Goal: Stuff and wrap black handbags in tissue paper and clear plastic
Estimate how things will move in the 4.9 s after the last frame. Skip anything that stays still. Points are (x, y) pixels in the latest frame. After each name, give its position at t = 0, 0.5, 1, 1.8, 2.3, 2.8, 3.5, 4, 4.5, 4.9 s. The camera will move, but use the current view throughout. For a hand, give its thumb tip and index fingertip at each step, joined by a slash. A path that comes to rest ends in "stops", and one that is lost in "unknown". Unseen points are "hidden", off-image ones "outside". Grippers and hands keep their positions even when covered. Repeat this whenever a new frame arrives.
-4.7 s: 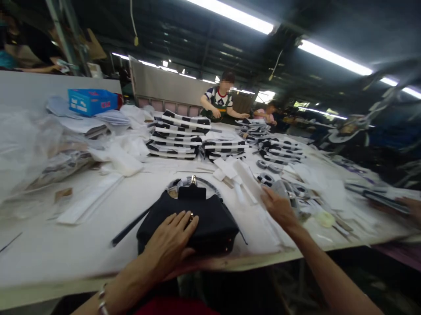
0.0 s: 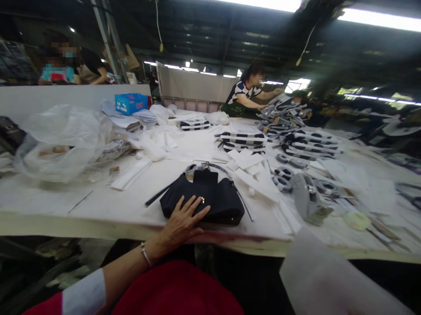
white tissue paper sheet: hidden (216, 192) (222, 208) (213, 193) (217, 182) (205, 188) (201, 187) stops
left hand: (201, 229)/(209, 208) (204, 228)/(208, 211) (201, 224)/(206, 210) (200, 222)/(208, 209) (198, 223)/(208, 208) (184, 214)/(190, 211) (182, 203)/(184, 199) (183, 202)/(181, 199) (196, 201)/(205, 198) (193, 202)/(200, 205)

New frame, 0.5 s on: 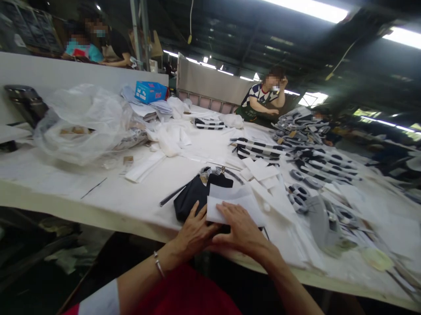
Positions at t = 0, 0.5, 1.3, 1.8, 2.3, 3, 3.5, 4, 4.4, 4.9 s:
white tissue paper sheet: (236, 203) (242, 222) (230, 203) (237, 192) (224, 196) (220, 195) stops
left hand: (217, 238)/(224, 221) (215, 233)/(221, 220) (214, 231)/(224, 219) (211, 231)/(225, 218) (203, 223)/(210, 220) (200, 208)/(202, 205) (201, 208)/(198, 204) (212, 207)/(221, 206) (209, 208)/(215, 212) (210, 220)/(214, 213)
right hand: (218, 227)/(218, 204) (237, 214)/(233, 203) (241, 234)/(228, 209) (227, 205)/(219, 192) (205, 221)/(209, 203) (205, 224)/(216, 198) (207, 225)/(215, 203) (208, 232)/(212, 206) (218, 214)/(220, 222) (218, 210)/(216, 210)

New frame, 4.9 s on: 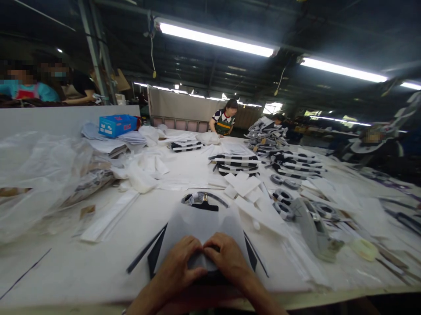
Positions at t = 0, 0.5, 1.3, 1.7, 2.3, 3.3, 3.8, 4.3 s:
left hand: (198, 267)/(201, 256) (189, 262)/(201, 260) (190, 262)/(199, 265) (195, 265)/(202, 265) (199, 257)/(203, 255) unknown
right hand: (206, 250)/(204, 251) (206, 251)/(201, 252) (205, 252)/(201, 254) (207, 250)/(203, 253) (207, 248)/(202, 250) (210, 251)/(203, 243) (208, 256)/(204, 248) (210, 258)/(207, 253)

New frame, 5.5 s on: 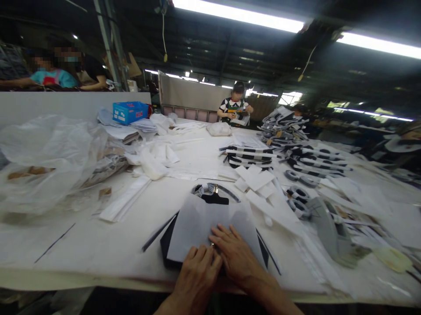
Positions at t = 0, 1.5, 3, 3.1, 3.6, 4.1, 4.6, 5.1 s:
white tissue paper sheet: (212, 227) (212, 227) (219, 245) (220, 243) (215, 239) (214, 241) (210, 233) (215, 234)
left hand: (214, 265)/(218, 256) (210, 227)/(213, 219) (212, 211)/(206, 215) (212, 211)/(205, 215) (210, 208)/(204, 211) (218, 222)/(214, 219) (207, 211)/(204, 208) (205, 205)/(207, 204)
right hand: (220, 251)/(207, 240) (221, 225)/(218, 215) (218, 219)/(226, 220) (222, 215)/(229, 220) (223, 210)/(232, 217) (229, 212)/(232, 216) (232, 211)/(234, 217) (233, 210)/(235, 217)

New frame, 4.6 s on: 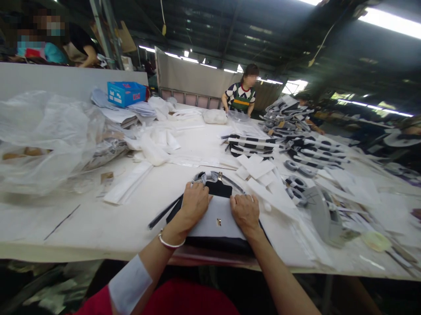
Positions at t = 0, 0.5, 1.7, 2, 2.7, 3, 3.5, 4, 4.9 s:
left hand: (209, 196)/(206, 194) (207, 191)/(208, 189) (218, 201)/(213, 200) (221, 214)/(219, 199) (220, 214)/(220, 199) (219, 213)/(220, 201) (202, 203)/(207, 202) (197, 200)/(204, 202) (216, 239)/(220, 237)
right hand: (233, 197)/(235, 202) (234, 196)/(236, 202) (235, 197)/(236, 202) (235, 197)/(236, 202) (220, 179)/(223, 176) (219, 178)/(221, 173) (225, 207)/(219, 208) (218, 228)/(215, 228) (220, 227)/(214, 228)

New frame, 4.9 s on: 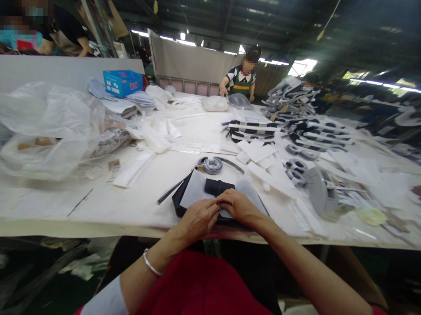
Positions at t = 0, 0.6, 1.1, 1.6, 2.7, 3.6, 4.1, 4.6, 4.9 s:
left hand: (217, 214)/(221, 213) (216, 209)/(219, 209) (214, 199)/(219, 192) (221, 196)/(218, 187) (216, 190)/(215, 185) (220, 194)/(217, 195) (219, 190)/(216, 194) (221, 196)/(220, 198) (219, 197)/(221, 198)
right hand: (221, 205)/(215, 205) (220, 206)/(217, 197) (219, 209)/(219, 194) (228, 193)/(227, 188) (221, 200)/(215, 197) (218, 196)/(226, 198) (219, 199)/(225, 199) (222, 194)/(220, 197) (222, 190)/(221, 194)

